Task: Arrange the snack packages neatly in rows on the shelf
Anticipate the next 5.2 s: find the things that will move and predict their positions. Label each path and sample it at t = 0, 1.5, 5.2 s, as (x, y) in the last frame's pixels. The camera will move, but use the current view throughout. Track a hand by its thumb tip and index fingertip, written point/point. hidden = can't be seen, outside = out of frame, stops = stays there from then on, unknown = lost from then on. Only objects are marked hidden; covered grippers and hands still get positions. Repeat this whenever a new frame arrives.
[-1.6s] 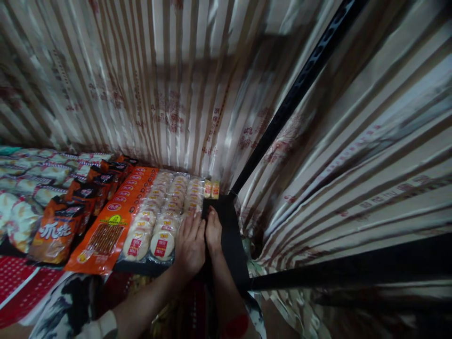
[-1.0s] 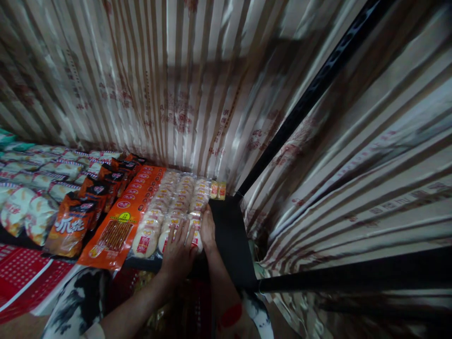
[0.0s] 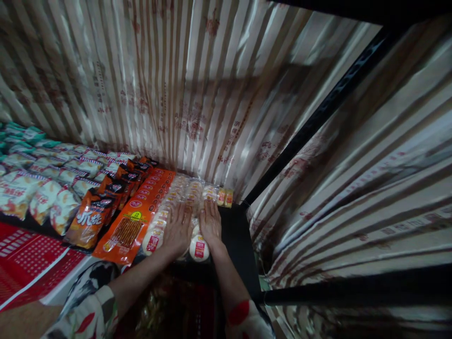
left hand: (192, 225)/(192, 209) (183, 192)/(185, 183) (161, 307)/(166, 296)
right hand: (203, 211)/(205, 201) (187, 192)/(193, 186) unknown

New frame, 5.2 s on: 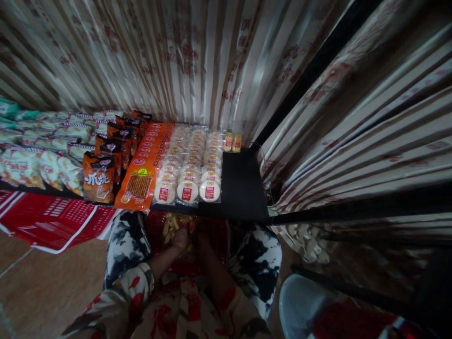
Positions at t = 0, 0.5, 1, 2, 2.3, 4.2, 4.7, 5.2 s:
small yellow snack packet: hidden hidden (201, 231) (231, 214) (235, 204) (250, 155) (250, 149) (250, 143)
left hand: (186, 235)/(189, 228) (190, 239)/(195, 232) (198, 236)/(199, 231) (221, 225)/(225, 221) (226, 213)/(230, 208) unknown

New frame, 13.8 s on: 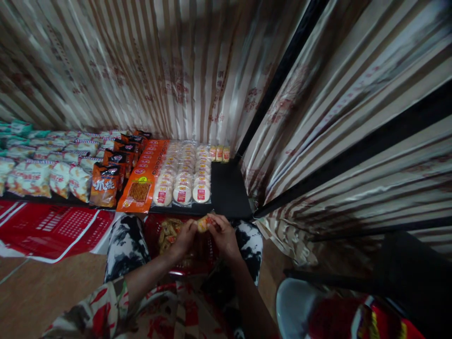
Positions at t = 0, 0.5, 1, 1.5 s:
small yellow snack packet: (203, 223) (209, 218) (220, 204) (229, 189)
left hand: (196, 222)/(198, 229) (206, 211)/(205, 219) (221, 194)/(217, 202) (228, 181)/(226, 187)
right hand: (210, 224)/(206, 215) (215, 227)/(208, 211) (221, 209)/(220, 199) (227, 192)/(229, 186)

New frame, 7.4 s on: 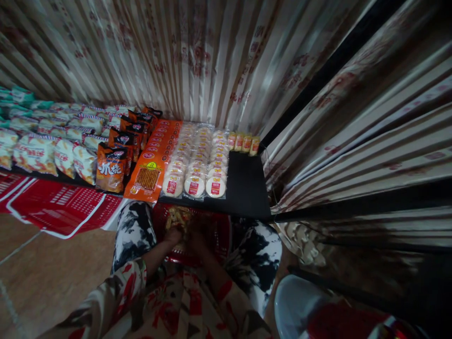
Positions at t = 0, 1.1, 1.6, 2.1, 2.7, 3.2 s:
small yellow snack packet: hidden hidden hidden (187, 228) (194, 228) (205, 227)

